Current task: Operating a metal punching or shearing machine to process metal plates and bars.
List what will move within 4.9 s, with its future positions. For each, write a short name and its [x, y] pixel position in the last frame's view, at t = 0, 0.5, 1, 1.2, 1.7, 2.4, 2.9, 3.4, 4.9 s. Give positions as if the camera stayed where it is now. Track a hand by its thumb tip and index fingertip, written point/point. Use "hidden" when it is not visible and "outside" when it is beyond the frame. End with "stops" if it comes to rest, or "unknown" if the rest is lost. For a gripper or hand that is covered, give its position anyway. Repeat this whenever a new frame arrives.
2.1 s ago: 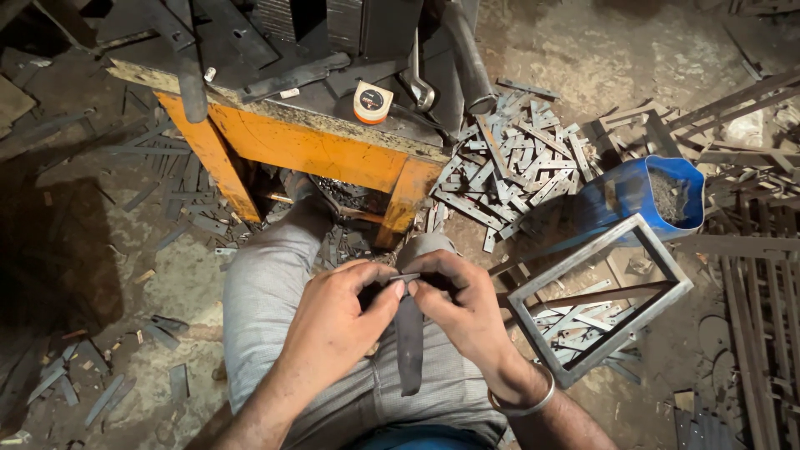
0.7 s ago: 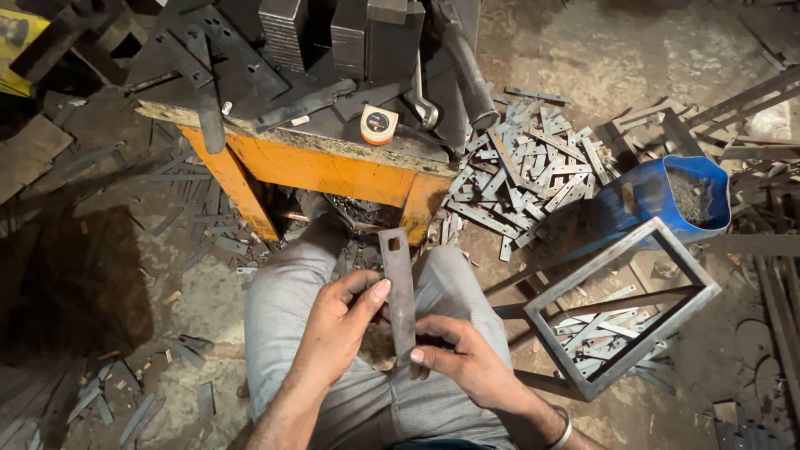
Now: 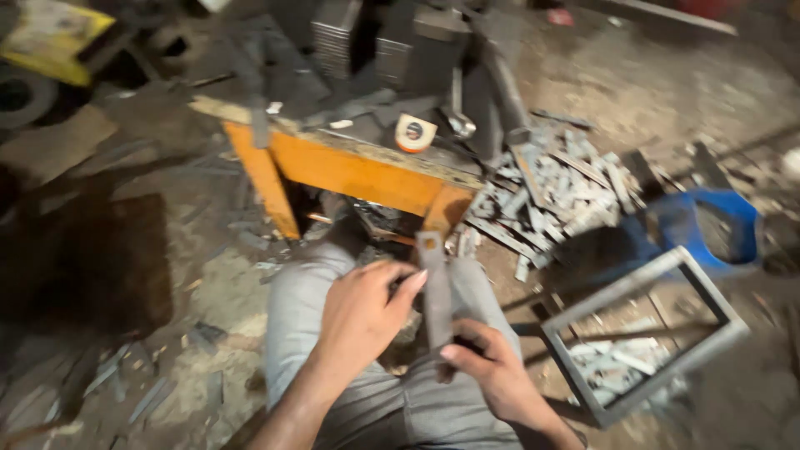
flat metal strip with square hole: [435, 300] [448, 301] [459, 301] [462, 301] [397, 273] [344, 237] [347, 252] [231, 363] hidden
left hand: [423, 276]/[416, 275] [402, 252]/[398, 224] [668, 224]/[657, 191] [581, 239]/[570, 210] [409, 300]/[409, 304] [358, 257]/[368, 256] [363, 272]/[370, 259] [232, 352]/[237, 355] [295, 446]/[290, 424]

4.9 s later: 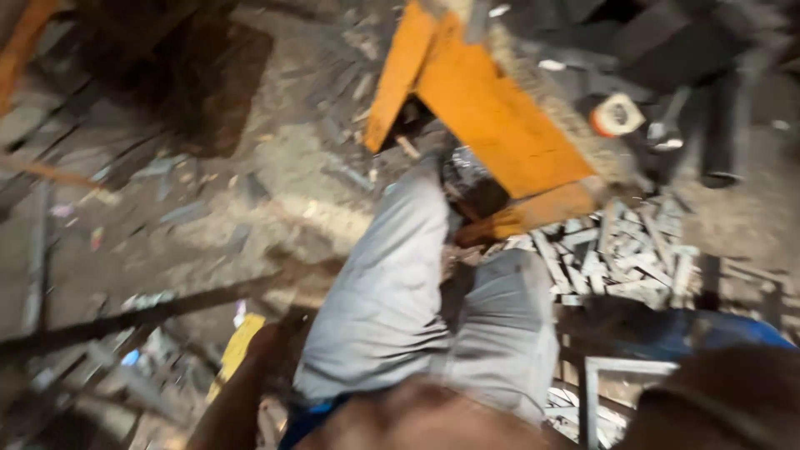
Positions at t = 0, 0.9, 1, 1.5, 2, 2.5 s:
left hand: [301, 339]/[303, 318] [310, 328]/[308, 321] [308, 329]/[302, 322] [290, 346]/[289, 341] [292, 362]/[290, 363] [287, 251]/[287, 266]

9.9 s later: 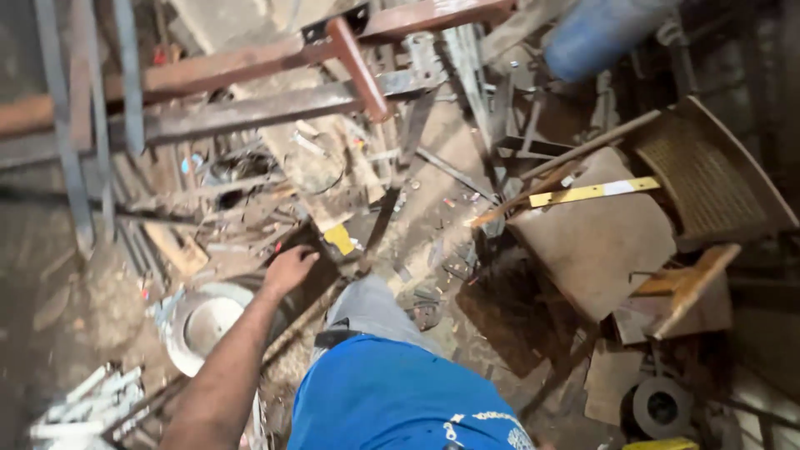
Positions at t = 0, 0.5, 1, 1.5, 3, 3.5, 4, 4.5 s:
left hand: [317, 259]/[311, 253] [287, 321]/[276, 326] [354, 216]/[348, 209] [448, 231]/[442, 226] [573, 322]/[568, 315] unknown
right hand: [547, 437]/[549, 421] [570, 355]/[572, 350] outside outside [344, 365]/[343, 368] outside outside outside

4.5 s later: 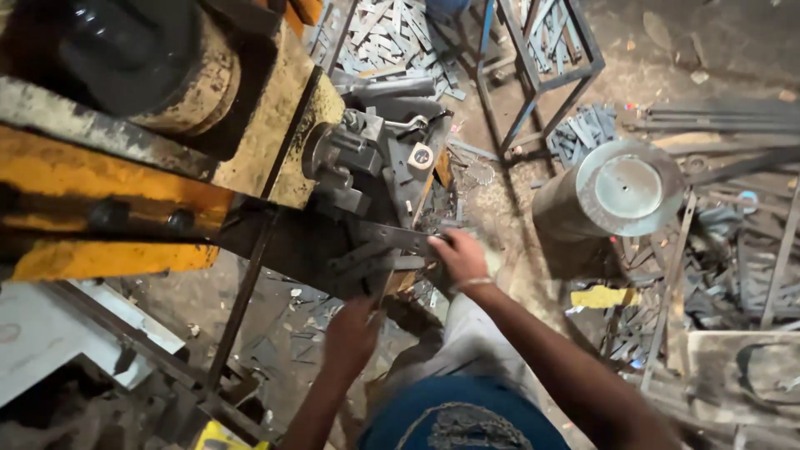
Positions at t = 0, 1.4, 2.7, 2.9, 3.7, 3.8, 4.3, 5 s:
flat metal strip with square hole: [402, 239] [374, 180] hidden hidden hidden hidden hidden hidden
large dark open-ended wrench: [392, 87] hidden [395, 88] [437, 106] [383, 231] [390, 233] [388, 229] [431, 245]
left hand: [381, 315]/[375, 298] [361, 174]/[375, 160] [351, 162]/[350, 156] [349, 152]/[350, 153] [345, 170]/[351, 147] [342, 173]/[347, 146] [336, 175]/[341, 146] [347, 174]/[352, 149]
right hand: [432, 240]/[441, 233] [378, 175]/[379, 180] [401, 85]/[400, 84] [446, 142]/[465, 139] [368, 244]/[387, 221] [372, 243]/[384, 230] [373, 240]/[385, 231] [406, 239]/[412, 237]

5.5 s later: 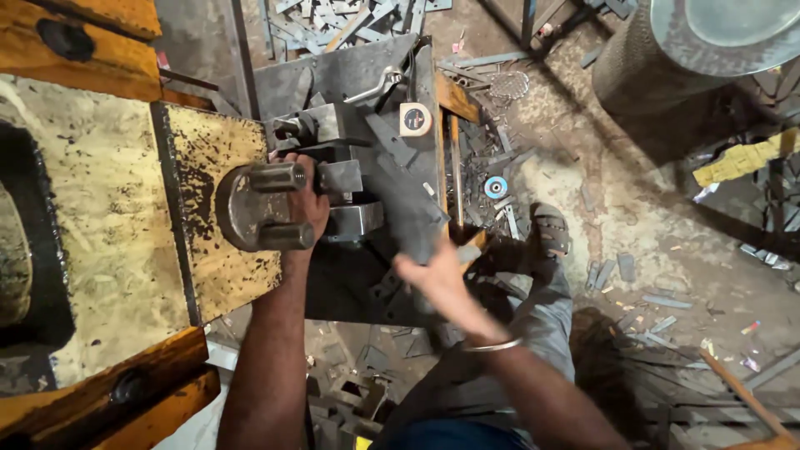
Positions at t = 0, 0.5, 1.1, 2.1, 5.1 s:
large dark open-ended wrench: [418, 229] [424, 236] [475, 231] [438, 303] hidden
left hand: [323, 194]/[311, 161] [325, 191]/[313, 159] [325, 176]/[313, 161] [379, 332]/[373, 329] unknown
right hand: [401, 258]/[411, 238] [412, 267]/[418, 246] [436, 248]/[442, 245] [385, 304]/[379, 276] outside

